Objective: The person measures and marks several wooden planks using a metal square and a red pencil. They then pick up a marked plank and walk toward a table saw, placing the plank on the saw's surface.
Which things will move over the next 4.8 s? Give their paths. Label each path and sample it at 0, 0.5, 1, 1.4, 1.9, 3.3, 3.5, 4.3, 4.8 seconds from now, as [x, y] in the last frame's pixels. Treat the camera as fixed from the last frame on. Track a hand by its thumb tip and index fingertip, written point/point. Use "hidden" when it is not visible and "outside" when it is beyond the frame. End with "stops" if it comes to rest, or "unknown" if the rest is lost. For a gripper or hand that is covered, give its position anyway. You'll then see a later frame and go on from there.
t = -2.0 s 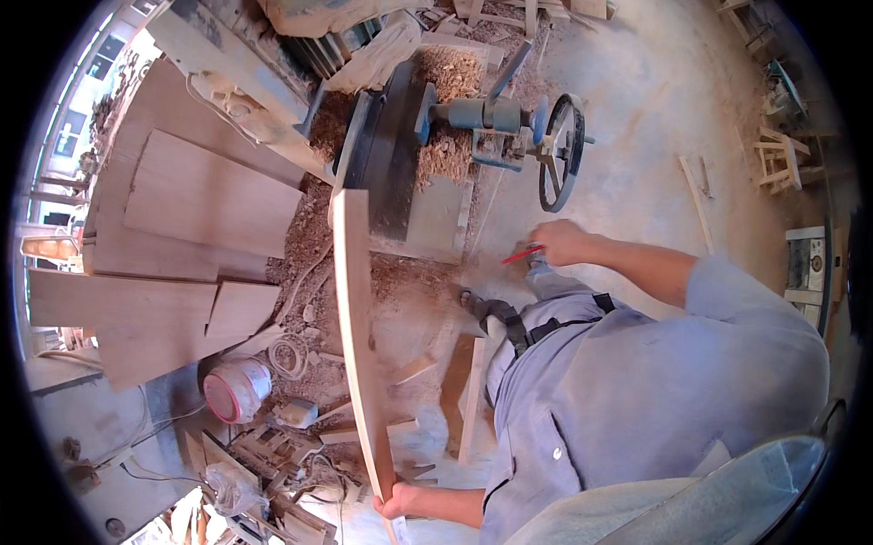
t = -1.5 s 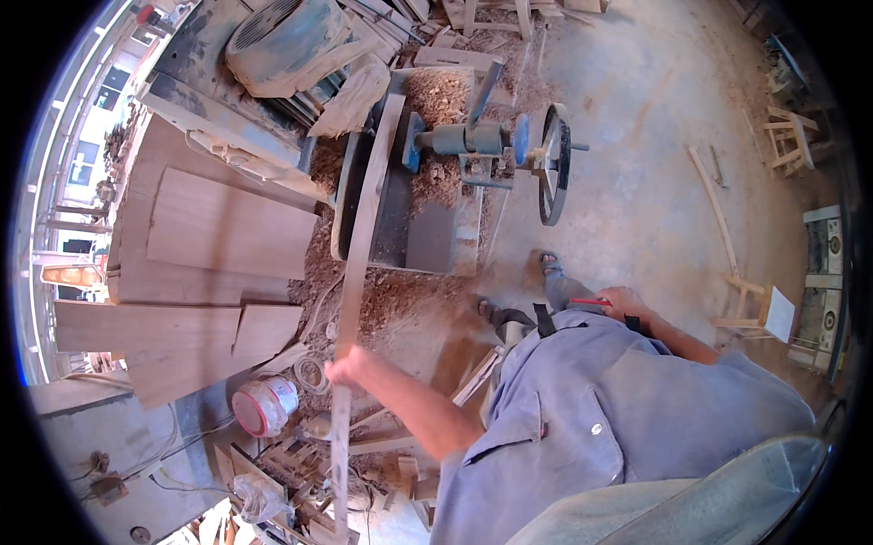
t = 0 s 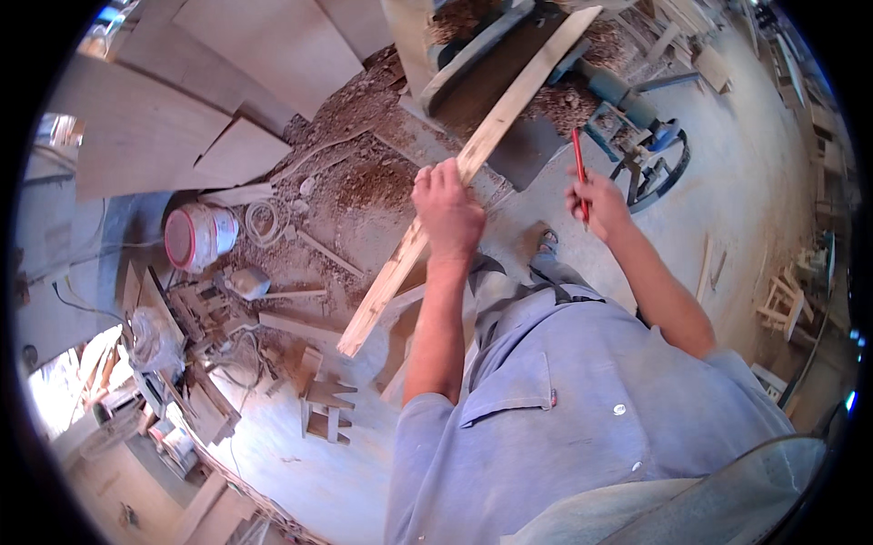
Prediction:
long wooden plank: [465, 165] [797, 278] stops
red pencil: [580, 172] [553, 137] [521, 203] [607, 312] [689, 347] [759, 353] [768, 347] [688, 373] [740, 417]
left hand: [466, 191]/[457, 169] [515, 264]/[516, 238] [505, 263]/[502, 233] [589, 310]/[591, 302] [678, 334]/[676, 325] [825, 389]/[825, 385] [818, 382]/[821, 379] [824, 361]/[819, 365] [771, 328]/[771, 325]
right hand: [578, 187]/[570, 175] [549, 170]/[543, 163] [548, 239]/[541, 235] [619, 316]/[614, 313] [691, 353]/[687, 351] [756, 345]/[753, 344] [765, 344]/[764, 342] [695, 362]/[688, 361] [741, 408]/[740, 409]

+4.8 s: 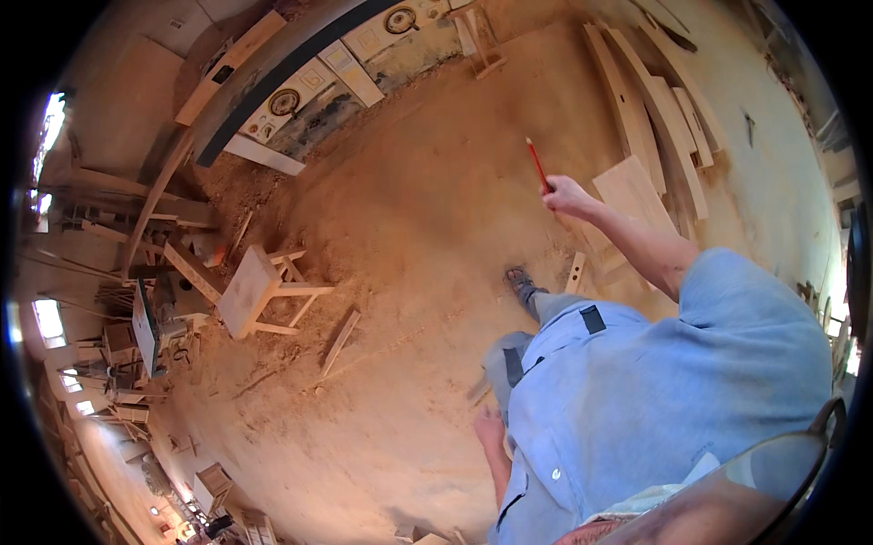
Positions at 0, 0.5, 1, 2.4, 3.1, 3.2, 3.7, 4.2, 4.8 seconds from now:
red pencil: [539, 168] [499, 183] [399, 108] hidden hidden hidden hidden hidden hidden
left hand: [495, 403]/[492, 407] [414, 321]/[416, 328] [276, 228]/[277, 227] [389, 201]/[386, 200] [438, 262]/[437, 262] [427, 277]/[427, 276] [454, 371]/[461, 382] outside outside
right hand: [552, 202]/[553, 201] [492, 206]/[495, 210] [400, 122]/[401, 125] [364, 139]/[362, 142] [359, 204]/[358, 202] [340, 246]/[339, 241] [360, 349]/[361, 345] [392, 376]/[391, 374] [437, 493]/[439, 490]

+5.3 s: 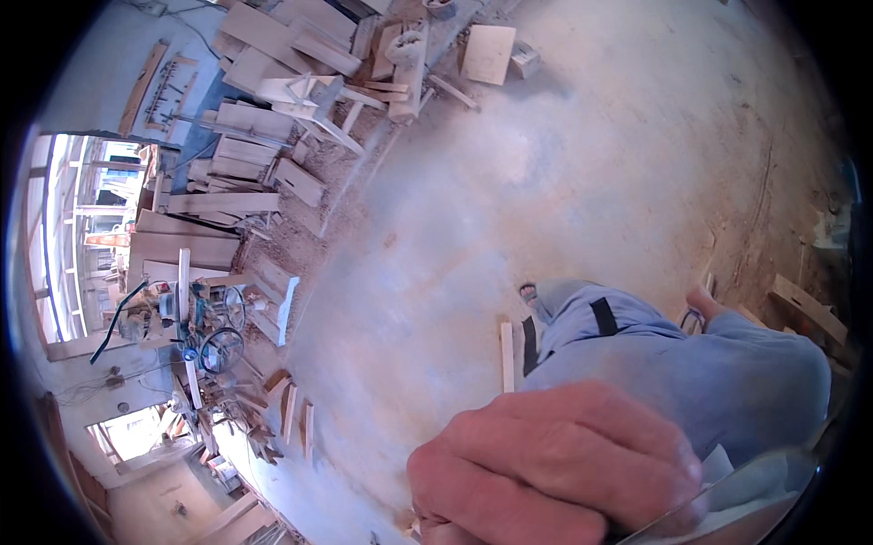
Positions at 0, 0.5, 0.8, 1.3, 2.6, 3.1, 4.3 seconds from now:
left hand: outside [321, 99]/[327, 30] outside [328, 35]/[300, 13] [242, 171]/[250, 158] [217, 156]/[229, 148] [187, 128]/[191, 120]
right hand: [687, 294]/[686, 294] [575, 192]/[571, 188] [557, 186]/[553, 184] [602, 206]/[599, 203] [283, 181]/[287, 185] [213, 169]/[219, 182] [205, 126]/[208, 129]

